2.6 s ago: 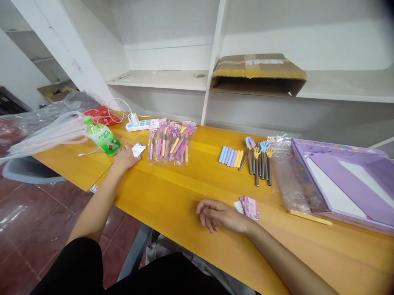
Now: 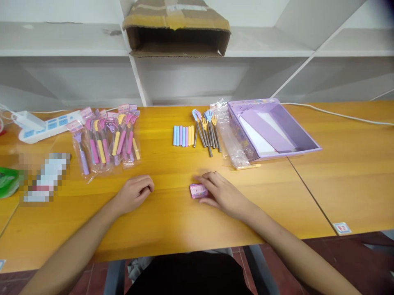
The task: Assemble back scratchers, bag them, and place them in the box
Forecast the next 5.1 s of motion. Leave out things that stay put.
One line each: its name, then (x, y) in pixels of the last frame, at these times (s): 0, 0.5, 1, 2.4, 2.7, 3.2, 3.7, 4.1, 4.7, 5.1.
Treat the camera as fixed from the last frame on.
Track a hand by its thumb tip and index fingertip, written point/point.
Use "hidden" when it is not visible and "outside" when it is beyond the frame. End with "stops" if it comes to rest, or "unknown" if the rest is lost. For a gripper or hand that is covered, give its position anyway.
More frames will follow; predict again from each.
stack of pink label cards: (199, 191) (202, 191) (199, 190) (190, 168) (197, 178) (193, 179) (193, 182) (190, 174) (190, 172) (186, 173)
pink and purple label card: hidden hidden hidden (207, 256) (215, 186) hidden hidden hidden hidden hidden
yellow handle grip: (250, 166) (247, 168) (238, 165) (200, 140) stops
left hand: (147, 185)/(150, 192) (203, 200)/(206, 184) (198, 194)/(202, 183) (190, 167)/(189, 169) (195, 186)/(199, 173) (194, 185)/(194, 172) (192, 189)/(194, 178) (185, 177)/(190, 167) (184, 175)/(188, 170) (181, 177)/(189, 170)
right hand: (202, 196)/(197, 179) (252, 173)/(250, 167) (239, 173)/(248, 178) (217, 257)/(209, 251) (222, 180)/(226, 194) (197, 176)/(204, 175) (198, 188)/(197, 182) (193, 178)/(191, 178) (192, 174)/(188, 171) (193, 177)/(184, 171)

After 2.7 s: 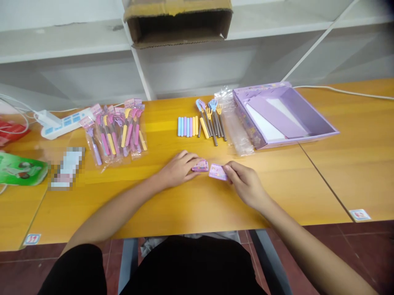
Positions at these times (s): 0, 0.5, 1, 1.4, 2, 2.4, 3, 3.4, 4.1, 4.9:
stack of pink label cards: (200, 166) (196, 167) (196, 170) (193, 162) (192, 160) (189, 160) (190, 165) (191, 167) (187, 166) (187, 166)
yellow back scratcher with metal shaft: hidden hidden hidden hidden hidden hidden (127, 118) (127, 118) (127, 118) (156, 128)
yellow handle grip: hidden hidden hidden hidden hidden hidden (124, 136) (124, 136) (124, 136) (143, 176)
pink label card: hidden hidden hidden hidden hidden hidden hidden hidden (126, 105) (170, 108)
clear plastic bag: hidden hidden hidden hidden hidden hidden hidden hidden (123, 130) (149, 133)
left hand: (199, 173)/(203, 161) (198, 173)/(198, 160) (196, 176)/(197, 167) (188, 165)/(194, 156) (187, 162)/(191, 159) (185, 164)/(192, 158) (188, 169)/(187, 169) (187, 169)/(189, 163) (179, 162)/(169, 156) (150, 143)/(156, 138)
right hand: (224, 166)/(229, 179) (200, 164)/(207, 163) (201, 175)/(201, 170) (196, 165)/(195, 166) (195, 161)/(191, 159) (196, 164)/(187, 159) (196, 165)/(189, 164) (193, 166)/(193, 166) (194, 173)/(190, 158) (199, 161)/(198, 145)

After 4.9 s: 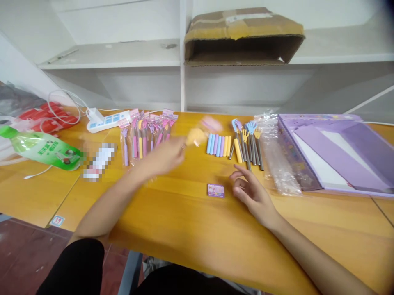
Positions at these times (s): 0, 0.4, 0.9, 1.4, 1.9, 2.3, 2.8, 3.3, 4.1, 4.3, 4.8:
yellow back scratcher with metal shaft: (190, 140) (216, 210) (209, 208) (207, 207) (209, 206) (209, 239) (217, 220) (247, 222) (233, 199) stops
yellow handle grip: (169, 189) (183, 232) (175, 229) (175, 229) (178, 229) (168, 229) (178, 230) (211, 223) (211, 210) stops
pink label card: (212, 124) (245, 195) (235, 195) (232, 192) (233, 193) (232, 186) (218, 189) stops
clear plastic bag: (183, 145) (198, 222) (191, 221) (189, 221) (198, 219) (196, 235) (203, 226) (279, 218) (282, 151) (280, 154) (276, 162)
left hand: (180, 155)/(186, 150) (234, 220)/(228, 201) (227, 218)/(230, 194) (226, 217)/(230, 192) (226, 214)/(229, 194) (222, 262)/(237, 256) (229, 239)/(231, 230) (225, 240)/(223, 246) (226, 233)/(227, 231) stops
right hand: (234, 188)/(233, 168) (229, 194)/(230, 190) (247, 191)/(243, 193) (239, 187)/(235, 187) (242, 190)/(239, 192) (238, 179)/(235, 183) (242, 209)/(237, 204) (340, 218)/(295, 180) (272, 129)/(280, 125) (275, 132)/(285, 114) (261, 140)/(270, 131)

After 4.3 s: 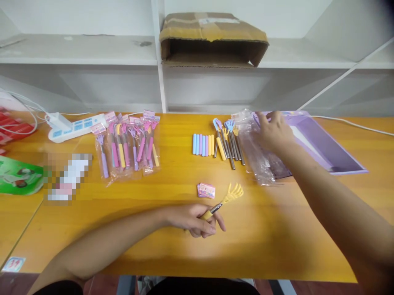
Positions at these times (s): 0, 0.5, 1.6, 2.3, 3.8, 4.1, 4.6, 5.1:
yellow back scratcher with metal shaft: (224, 201) (226, 201) (248, 222) (290, 174) (231, 137) stops
yellow handle grip: (206, 216) (206, 217) hidden (183, 165) (192, 145) stops
clear plastic bag: (257, 149) (255, 157) (284, 147) (284, 147) hidden hidden hidden hidden
pink back scratcher with metal shaft: hidden hidden (150, 129) (150, 129) (144, 135) (154, 128) (206, 210) (193, 205)
pink handle grip: hidden hidden (143, 149) (143, 149) (143, 157) (151, 166) (168, 249) (150, 237)
pink and purple label card: hidden hidden hidden hidden hidden (149, 101) (210, 179) (229, 182)
clear plastic bag: hidden hidden hidden hidden (144, 152) (154, 154) (192, 234) (185, 218)
left hand: (221, 236)/(223, 232) (221, 236)/(223, 232) (203, 209)/(202, 218) (176, 165)/(175, 168) (145, 140)/(135, 130) (158, 141)/(162, 129) (195, 233)/(210, 187) (184, 225)/(203, 192)
right hand: (251, 130)/(258, 113) (240, 137)/(247, 129) (214, 210)/(227, 222) (266, 163)/(270, 185) (239, 151)/(236, 153) (239, 169)/(233, 156) (221, 191)/(214, 175) (232, 177)/(231, 183)

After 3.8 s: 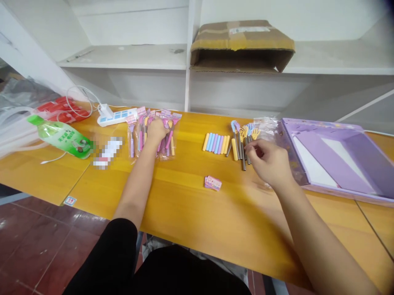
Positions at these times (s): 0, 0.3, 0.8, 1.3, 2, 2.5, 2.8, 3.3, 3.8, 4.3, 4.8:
pink back scratcher with metal shaft: (166, 127) (175, 120) (203, 184) (194, 178) (217, 179) (229, 183) (226, 191) (223, 176) (229, 207) (245, 206) (286, 129)
pink handle grip: (162, 146) (168, 151) (171, 206) (160, 193) (190, 197) (201, 194) (201, 197) (197, 193) (202, 197) (197, 182) (198, 136)
pink and purple label card: hidden (174, 98) (215, 169) (233, 176) (214, 180) stops
clear plastic bag: (163, 140) (171, 139) (191, 194) (187, 181) (227, 168) (269, 151) (273, 152) (275, 152) (269, 149) (269, 149) hidden
left hand: (166, 132)/(159, 122) (177, 132)/(181, 123) (195, 205)/(215, 177) (187, 196)/(208, 179) (203, 203)/(209, 209) (205, 208)/(211, 214) (207, 211)/(203, 215) (209, 192)/(204, 203) (203, 195)/(196, 197) (198, 175)/(189, 180) (196, 143)/(196, 137)
right hand: (249, 149)/(245, 151) (245, 164)/(242, 153) (224, 181)/(221, 166) (237, 171)/(236, 177) (247, 151)/(246, 161) (264, 159)/(267, 159) unknown

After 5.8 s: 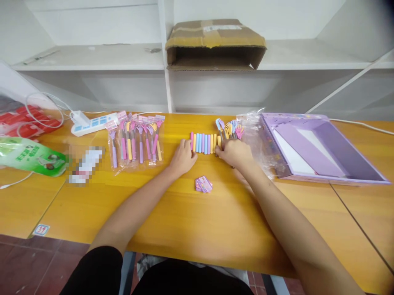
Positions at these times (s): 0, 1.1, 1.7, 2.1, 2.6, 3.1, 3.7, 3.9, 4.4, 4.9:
pink back scratcher with pink handle: hidden (155, 141) (169, 146) (201, 186) (180, 196) (178, 197) (190, 193) (195, 196) (196, 191) (197, 190)
pale pink label card: hidden (159, 121) (182, 121) (231, 158) (208, 177) (228, 169) (208, 181) (203, 184) stops
clear plastic bag: hidden (155, 143) (171, 144) (204, 184) (186, 192) (187, 192) (203, 183) (210, 184) (277, 137) (270, 128)
left hand: (192, 153)/(194, 145) (157, 149)/(155, 143) (165, 159)/(169, 152) (180, 207)/(182, 200) (197, 197)/(203, 184) (192, 200)/(201, 182) (195, 208)/(201, 207) (191, 213)/(200, 211) (193, 208)/(193, 213) (193, 208)/(187, 207)
right hand: (218, 146)/(223, 150) (217, 144)/(220, 150) (225, 171)/(224, 171) (227, 169)/(235, 167) (217, 177)/(215, 171) (229, 169)/(227, 172) (211, 174)/(209, 179) (222, 166)/(227, 173) (271, 135)/(275, 136) (278, 99)/(279, 108)

